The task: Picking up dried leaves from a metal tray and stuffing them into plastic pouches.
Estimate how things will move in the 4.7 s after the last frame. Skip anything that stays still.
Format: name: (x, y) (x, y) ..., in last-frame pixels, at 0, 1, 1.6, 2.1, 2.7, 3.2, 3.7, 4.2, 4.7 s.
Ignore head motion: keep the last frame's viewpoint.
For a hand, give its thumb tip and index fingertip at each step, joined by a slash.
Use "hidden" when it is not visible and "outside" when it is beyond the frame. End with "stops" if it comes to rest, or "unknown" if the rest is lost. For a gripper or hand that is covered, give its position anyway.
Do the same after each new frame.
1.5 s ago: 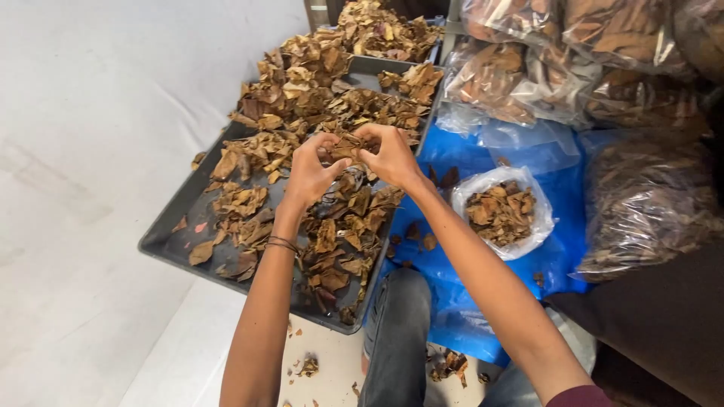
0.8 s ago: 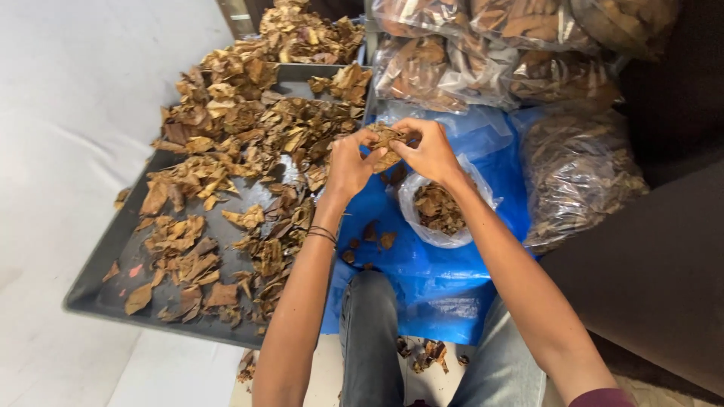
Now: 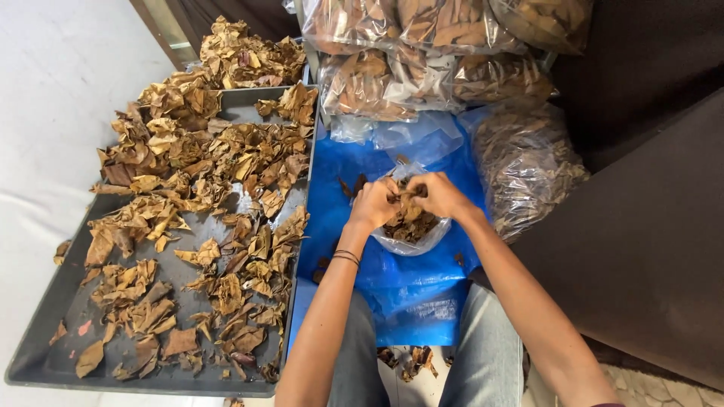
left hand: (399, 207)/(395, 194) (415, 237)/(411, 213) (419, 229)/(411, 227) (421, 233)/(409, 241) (419, 237)/(408, 239) (422, 228)/(413, 224) (386, 190)/(382, 184) (288, 187)/(285, 179) (202, 225)/(200, 218)
right hand: (415, 201)/(406, 194) (416, 194)/(412, 187) (422, 206)/(413, 198) (419, 197)/(416, 197) (431, 229)/(437, 228) (433, 211)/(432, 213) (394, 176)/(387, 176) (308, 180)/(301, 179) (223, 224)/(213, 222)

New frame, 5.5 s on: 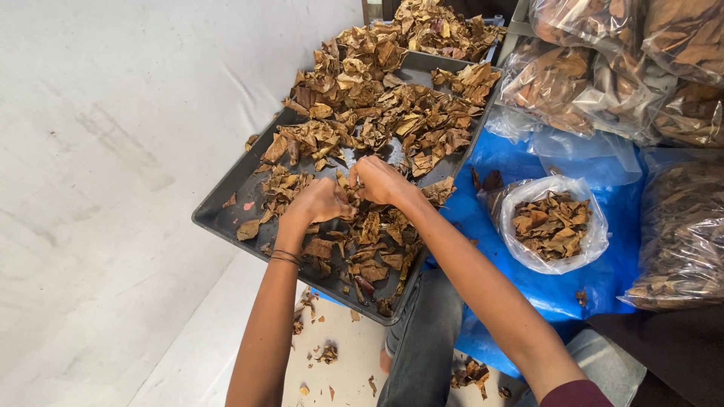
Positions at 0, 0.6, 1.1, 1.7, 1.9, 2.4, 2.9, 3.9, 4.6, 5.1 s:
handful of dried brown leaves: (346, 192) (336, 186) (327, 186) (303, 205) (302, 206) (307, 191) (357, 165) (559, 177) (577, 234) (576, 236)
left hand: (349, 212)/(347, 210) (336, 186)/(332, 178) (308, 189)/(308, 184) (295, 213)/(292, 215) (297, 214)/(289, 218) (299, 202)/(295, 189) (348, 174)/(342, 163) (535, 188)/(533, 170) (556, 251)/(554, 232) (551, 263)/(553, 247)
right hand: (358, 193)/(355, 184) (339, 184)/(343, 178) (332, 191)/(328, 177) (315, 217)/(306, 195) (311, 222)/(303, 200) (323, 203)/(314, 182) (370, 173)/(361, 145) (565, 189)/(575, 156) (583, 246)/(583, 223) (580, 247)/(580, 230)

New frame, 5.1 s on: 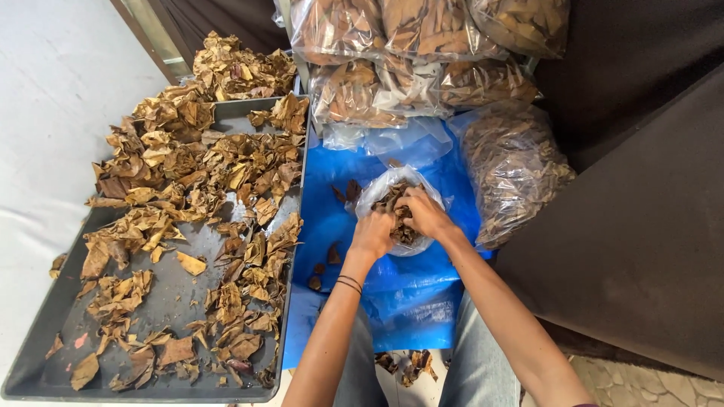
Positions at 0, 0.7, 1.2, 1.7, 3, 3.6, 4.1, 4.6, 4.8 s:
left hand: (393, 240)/(390, 226) (386, 234)/(394, 233) (381, 229)/(382, 231) (382, 226)/(383, 227) (379, 226)/(385, 221) (390, 248)/(399, 225) (400, 246)/(400, 230) (356, 192)/(356, 185) (316, 193)/(317, 183)
right hand: (402, 219)/(397, 205) (399, 216)/(385, 199) (395, 223)/(390, 219) (392, 218)/(393, 216) (397, 214)/(393, 202) (390, 210)/(388, 206) (391, 213)/(389, 207) (365, 197)/(364, 186) (328, 189)/(324, 183)

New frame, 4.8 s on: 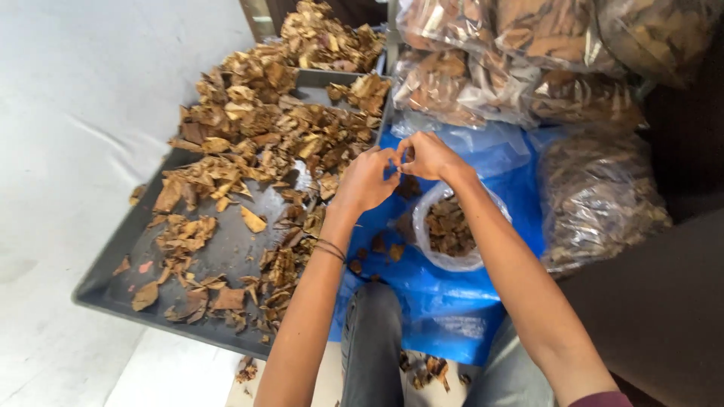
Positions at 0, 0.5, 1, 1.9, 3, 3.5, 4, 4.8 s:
handful of dried brown leaves: hidden (332, 156) (326, 150) (308, 153) (362, 125) (464, 161) (465, 207) (471, 219)
left hand: (397, 175)/(398, 164) (306, 168)/(302, 156) (301, 170)/(296, 158) (286, 158)/(281, 158) (365, 131)/(356, 119) (472, 168)/(462, 157) (462, 218)/(446, 190) (463, 243)/(461, 237)
right hand: (404, 172)/(402, 166) (353, 161)/(351, 150) (353, 151)/(349, 150) (331, 170)/(327, 158) (367, 125)/(377, 110) (472, 163)/(480, 146) (468, 217)/(469, 208) (489, 220)/(479, 215)

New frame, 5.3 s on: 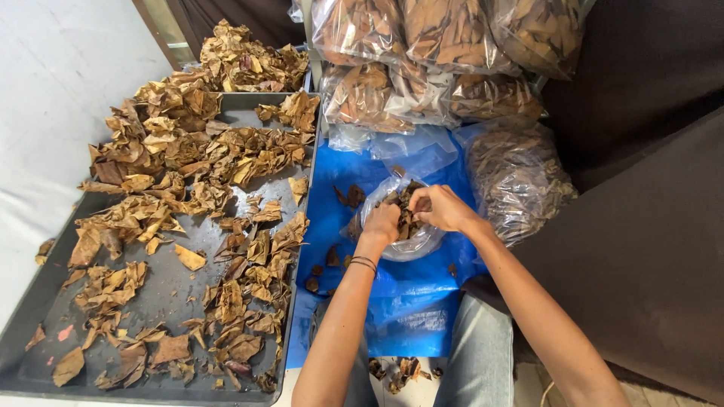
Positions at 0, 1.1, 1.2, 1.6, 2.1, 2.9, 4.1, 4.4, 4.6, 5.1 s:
small open clear plastic pouch of leaves: (402, 219) (402, 219) (402, 219) (408, 227) (408, 223) (402, 226) (386, 215) stops
handful of dried brown leaves: hidden hidden hidden hidden hidden hidden (234, 227) (229, 223) (233, 218) (242, 210)
left hand: (391, 229)/(394, 221) (410, 231)/(406, 208) (409, 234)/(405, 221) (407, 229)/(407, 228) (409, 227)/(409, 231) (411, 221)/(397, 216) (225, 234)/(223, 223) (223, 235)/(222, 225) (225, 231)/(221, 219) (233, 231)/(227, 212)
right hand: (416, 218)/(413, 214) (415, 222)/(413, 221) (417, 218)/(417, 217) (439, 209)/(441, 200) (443, 201)/(440, 194) (422, 190)/(428, 187) (255, 237)/(246, 234) (240, 218)/(238, 216) (236, 195)/(235, 193) (258, 214)/(251, 202)

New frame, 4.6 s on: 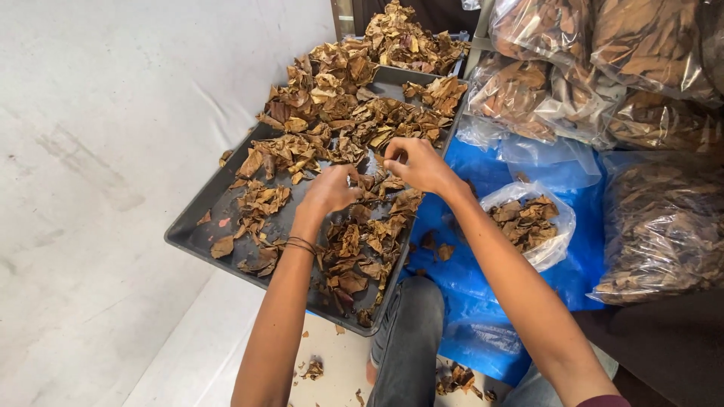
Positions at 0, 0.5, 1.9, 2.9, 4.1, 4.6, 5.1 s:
handful of dried brown leaves: (369, 185) (378, 181) (368, 180) (387, 135) (524, 227) (524, 238) (528, 240)
left hand: (360, 196)/(358, 183) (363, 197)/(362, 179) (353, 187)/(353, 178) (380, 135)/(376, 131) (515, 231)/(506, 215) (519, 243)/(516, 234) (535, 244)/(525, 239)
right hand: (388, 165)/(387, 164) (392, 189)/(389, 176) (384, 186)/(376, 176) (398, 140)/(396, 131) (535, 239)/(530, 221) (538, 237)/(530, 226) (532, 242)/(533, 241)

